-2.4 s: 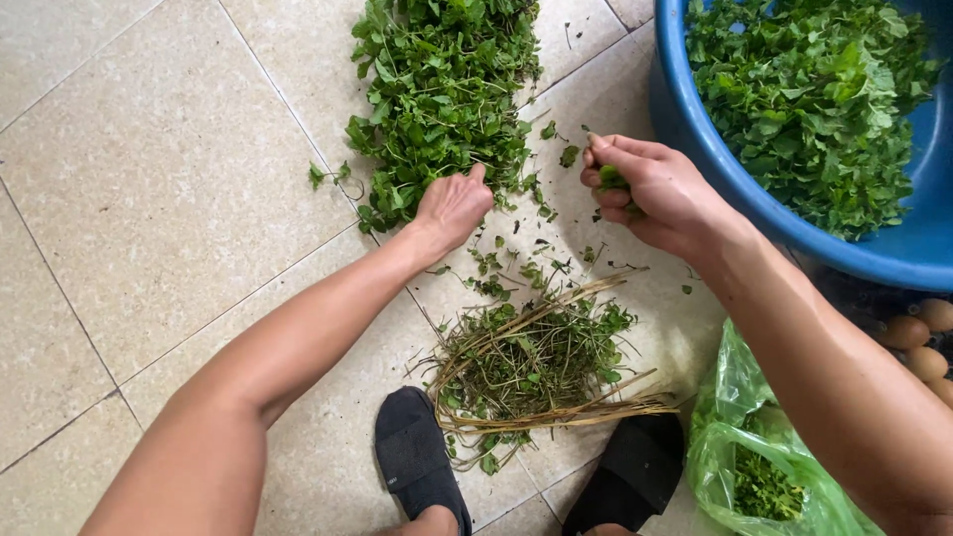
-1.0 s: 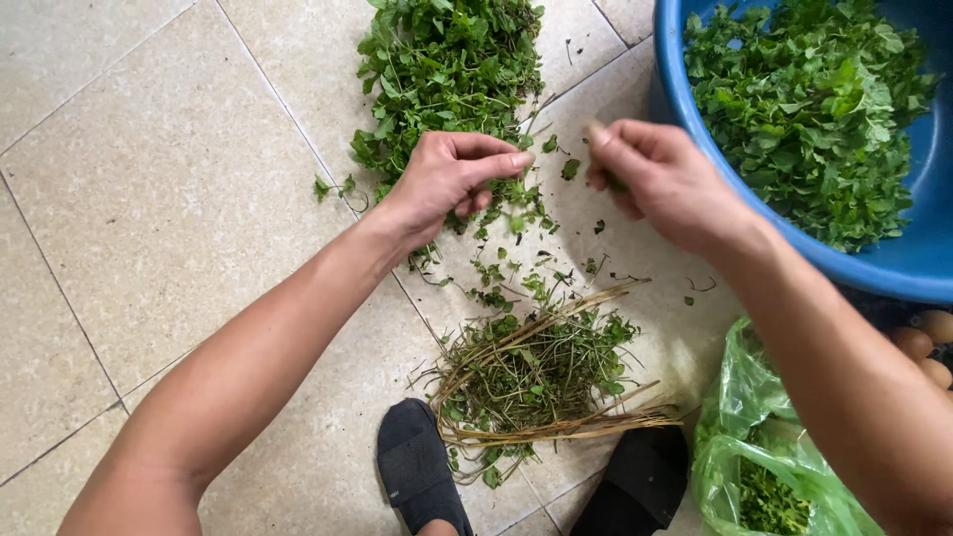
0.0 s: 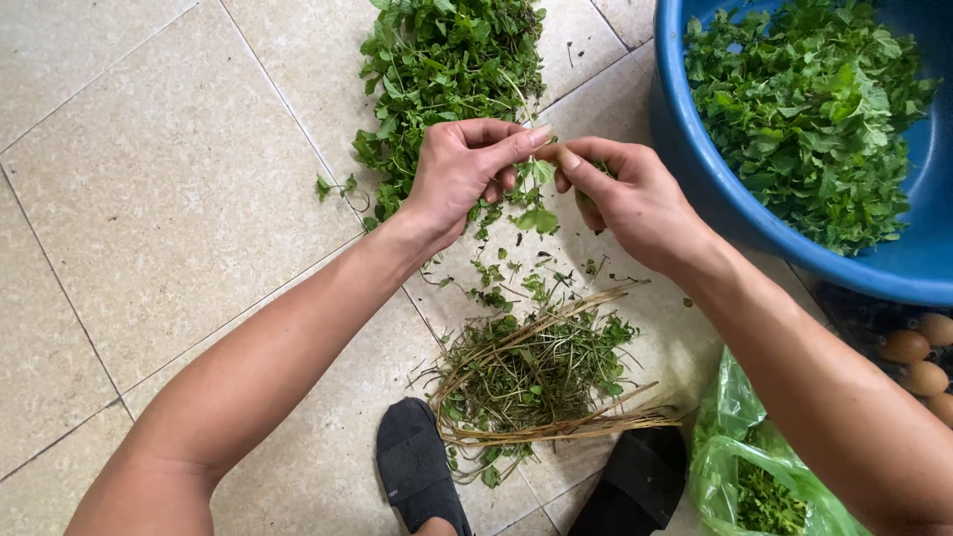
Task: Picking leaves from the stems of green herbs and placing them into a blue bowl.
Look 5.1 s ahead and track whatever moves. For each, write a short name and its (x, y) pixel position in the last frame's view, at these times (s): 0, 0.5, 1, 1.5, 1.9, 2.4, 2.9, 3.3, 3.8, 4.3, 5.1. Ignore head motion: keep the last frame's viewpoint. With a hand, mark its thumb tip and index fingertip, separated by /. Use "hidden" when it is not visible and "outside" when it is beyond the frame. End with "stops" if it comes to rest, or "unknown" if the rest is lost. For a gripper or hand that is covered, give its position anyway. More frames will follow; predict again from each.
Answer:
handful of green herb leaves: (603, 168) (591, 172) (594, 170) (613, 209) (621, 213) (610, 195) (599, 178) (611, 198) (608, 191) (606, 180) (602, 183)
green herb sprig: (533, 167) (545, 159) (541, 133) hidden hidden hidden hidden hidden hidden hidden hidden
green herb sprig: hidden hidden hidden hidden (506, 173) (531, 168) (556, 172) hidden hidden hidden hidden
green herb sprig: hidden hidden hidden hidden hidden hidden hidden hidden (511, 175) (553, 180) (519, 165)
left hand: (537, 137)/(533, 146) (539, 133)/(536, 147) (528, 114)/(530, 118) (478, 203)/(481, 223) (497, 167)/(496, 172) (516, 126)/(514, 125) (542, 182)/(552, 178) (463, 183)/(473, 192) (494, 187)/(496, 180) (549, 198)/(551, 197) (520, 149)/(519, 151)
right hand: (562, 156)/(546, 174) (548, 161)/(546, 167) (559, 158)/(547, 180) (611, 161)/(605, 178) (596, 170)/(583, 185) (545, 166)/(524, 160) (591, 147)/(580, 164) (591, 164)/(583, 187) (577, 177)/(561, 192) (556, 164)/(542, 164) (555, 184)/(537, 176)

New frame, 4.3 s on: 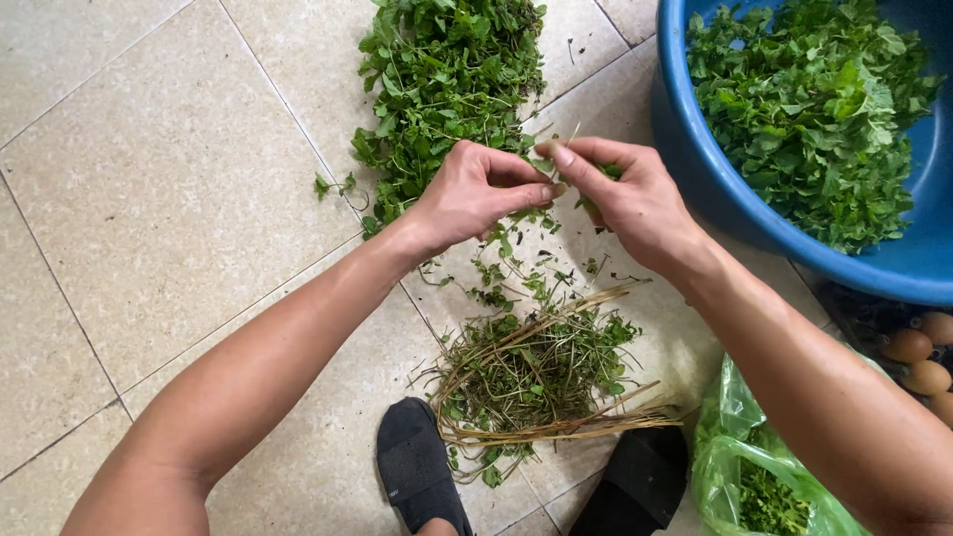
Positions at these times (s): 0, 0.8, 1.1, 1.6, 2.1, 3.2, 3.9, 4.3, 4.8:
handful of green herb leaves: (608, 173) (603, 176) (591, 173) (613, 183) (638, 191) (617, 194) (615, 186) (638, 173) (596, 194)
green herb sprig: (554, 173) (519, 158) (531, 152) (577, 182) hidden hidden hidden hidden hidden
green herb sprig: hidden hidden hidden hidden hidden (572, 179) (541, 183) (508, 158) (581, 153)
left hand: (549, 192)/(551, 190) (520, 141)/(519, 144) (532, 139)/(529, 137) (552, 208)/(554, 202) (533, 186)/(521, 200) (535, 159)/(557, 159) (534, 184)/(536, 181) (509, 135)/(506, 132) (565, 145)/(561, 144)
right hand: (557, 156)/(542, 156) (555, 177)/(538, 169) (543, 165)/(531, 181) (605, 142)/(589, 156) (616, 150)/(590, 150) (589, 139)/(563, 139) (569, 185)/(578, 199) (598, 149)/(572, 141) (579, 154)/(562, 170)

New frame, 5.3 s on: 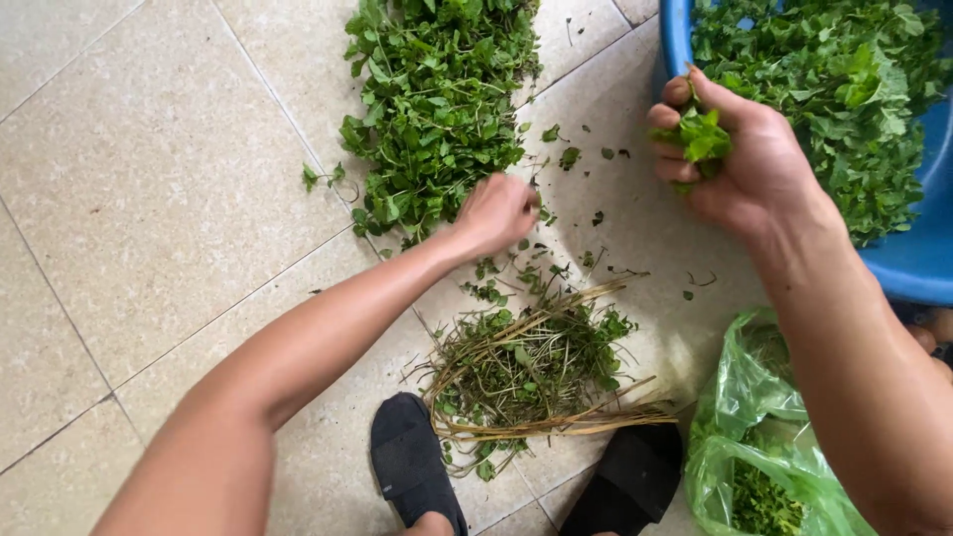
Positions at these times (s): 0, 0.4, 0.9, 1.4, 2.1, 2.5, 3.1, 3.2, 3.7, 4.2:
handful of green herb leaves: (700, 138) (710, 141) (619, 182) (593, 209) (629, 213) (617, 204) (613, 181) (615, 192) (616, 190) (598, 209)
green herb sprig: hidden (551, 131) (566, 165) (547, 257) hidden hidden hidden hidden hidden hidden
green herb sprig: hidden hidden hidden hidden hidden (515, 155) (532, 182) (530, 178) (513, 170) (530, 202)
left hand: (522, 218)/(530, 219) (530, 166)/(541, 166) (559, 185)/(565, 176) (544, 269)/(549, 256) (461, 188)/(461, 192) (490, 175)/(491, 169) (515, 182)/(517, 175) (506, 181)/(510, 175) (497, 175)/(493, 173) (516, 200)/(510, 200)
right hand: (699, 72)/(682, 96) (714, 62)/(692, 96) (581, 176)/(567, 157) (566, 204)/(582, 211) (601, 171)/(603, 209) (589, 167)/(568, 179) (574, 153)/(574, 154) (571, 170)/(577, 183) (578, 155)/(568, 164) (550, 195)/(560, 221)

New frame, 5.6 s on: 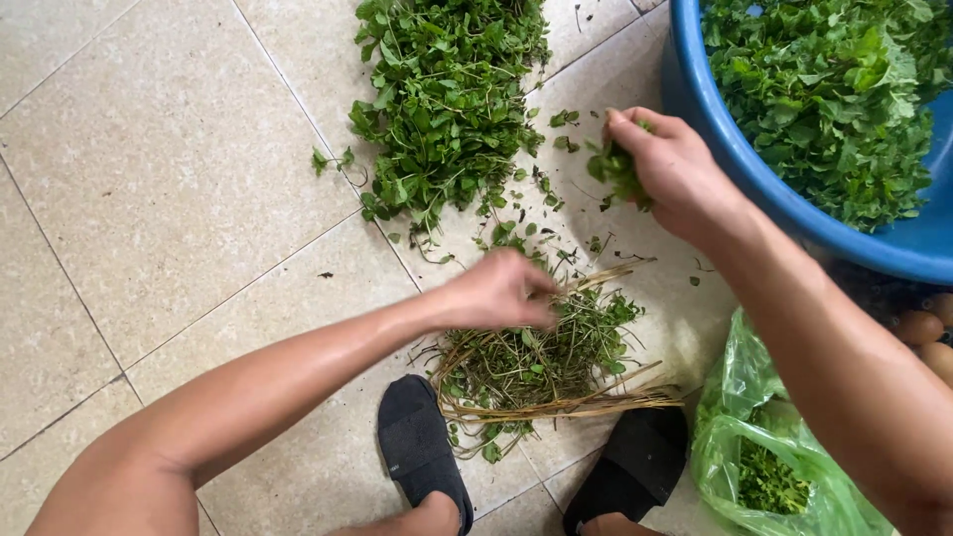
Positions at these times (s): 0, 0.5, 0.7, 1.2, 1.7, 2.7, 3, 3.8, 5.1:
handful of green herb leaves: (619, 167) (612, 192) (608, 201) (584, 196) (613, 164) (576, 181) (580, 183) (611, 192) (674, 140)
green herb sprig: hidden hidden (518, 205) (545, 166) (523, 170) (529, 115) (506, 98) hidden hidden
left hand: (549, 289)/(554, 275) (498, 216)/(494, 223) (514, 202)/(510, 201) (539, 159)/(540, 161) (524, 135)/(519, 137) (531, 112)/(527, 112) (516, 119)/(515, 114) (438, 175)/(441, 186) (548, 183)/(550, 180)
right hand: (609, 123)/(596, 147) (591, 144)/(587, 173) (575, 157)/(581, 190) (550, 179)/(551, 180) (583, 126)/(579, 149) (553, 146)/(539, 159) (559, 149)/(550, 168) (591, 148)/(581, 175) (636, 91)/(644, 116)

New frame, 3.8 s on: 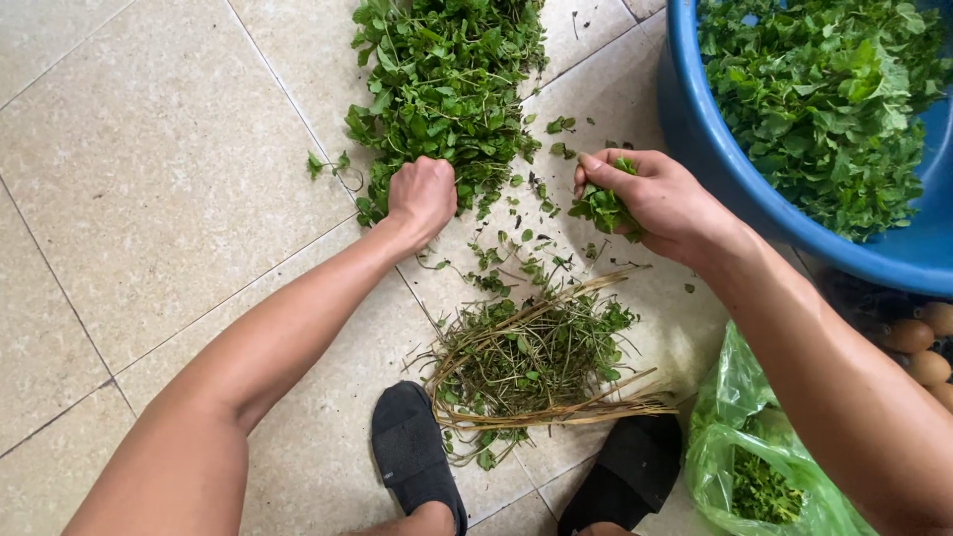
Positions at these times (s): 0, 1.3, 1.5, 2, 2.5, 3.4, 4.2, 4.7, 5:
handful of green herb leaves: (606, 203) (668, 153) (904, 13) hidden hidden hidden hidden hidden hidden
small handful of green herb leaves: hidden hidden hidden hidden hidden hidden (585, 173) (640, 154) (630, 160)
long-stemmed green herb sprig: hidden (554, 190) (530, 178) (544, 140) (568, 102) (559, 105) (514, 74) (557, 287) hidden
left hand: (436, 183)/(439, 194) (544, 193)/(546, 191) (539, 155)/(538, 154) (554, 109)/(554, 119) (561, 95)/(562, 86) (560, 91)/(556, 79) (513, 68)/(507, 72) (548, 270)/(551, 263) (493, 184)/(495, 171)
right hand: (587, 159)/(577, 185) (630, 104)/(638, 129) outside/(836, 18) (566, 147)/(558, 130) (584, 128)/(560, 150) (586, 125)/(573, 144) (585, 131)/(569, 163) (652, 105)/(629, 129) (646, 113)/(629, 132)

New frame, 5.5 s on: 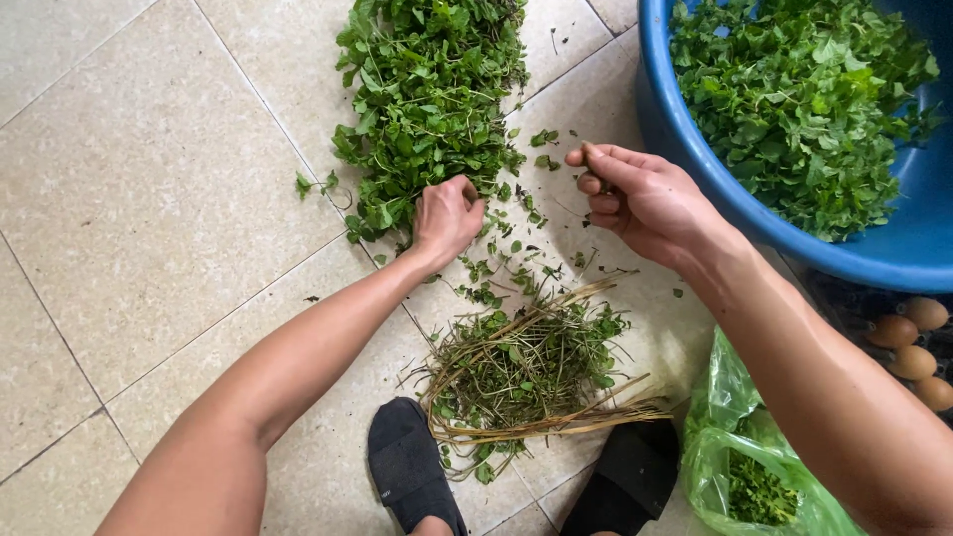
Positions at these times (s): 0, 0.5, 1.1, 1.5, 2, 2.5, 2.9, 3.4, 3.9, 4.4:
small handful of green herb leaves: (606, 188) (604, 187) (601, 187) (600, 186) (599, 179) (566, 191) (603, 200) (597, 203) (577, 187) (614, 201)
green herb sprig: hidden hidden (556, 181) (536, 200) (529, 188) (542, 189) hidden hidden hidden hidden
green herb sprig: hidden hidden hidden hidden hidden hidden hidden (503, 156) (522, 167) (534, 288)
left hand: (481, 201)/(479, 202) (511, 212)/(509, 213) (552, 197)/(556, 190) (543, 196)/(545, 188) (522, 175)/(527, 176) (531, 182)/(533, 176) (489, 227)/(500, 232) (512, 145)/(510, 147) (526, 140)/(526, 153) (514, 275)/(526, 273)
right hand: (592, 152)/(570, 163) (580, 172)/(562, 188) (574, 155)/(550, 169) (554, 183)/(557, 183) (570, 176)/(551, 179) (543, 178)/(532, 193) (594, 162)/(584, 180) (574, 169)/(548, 180) (538, 179)/(520, 182) (603, 151)/(596, 177)

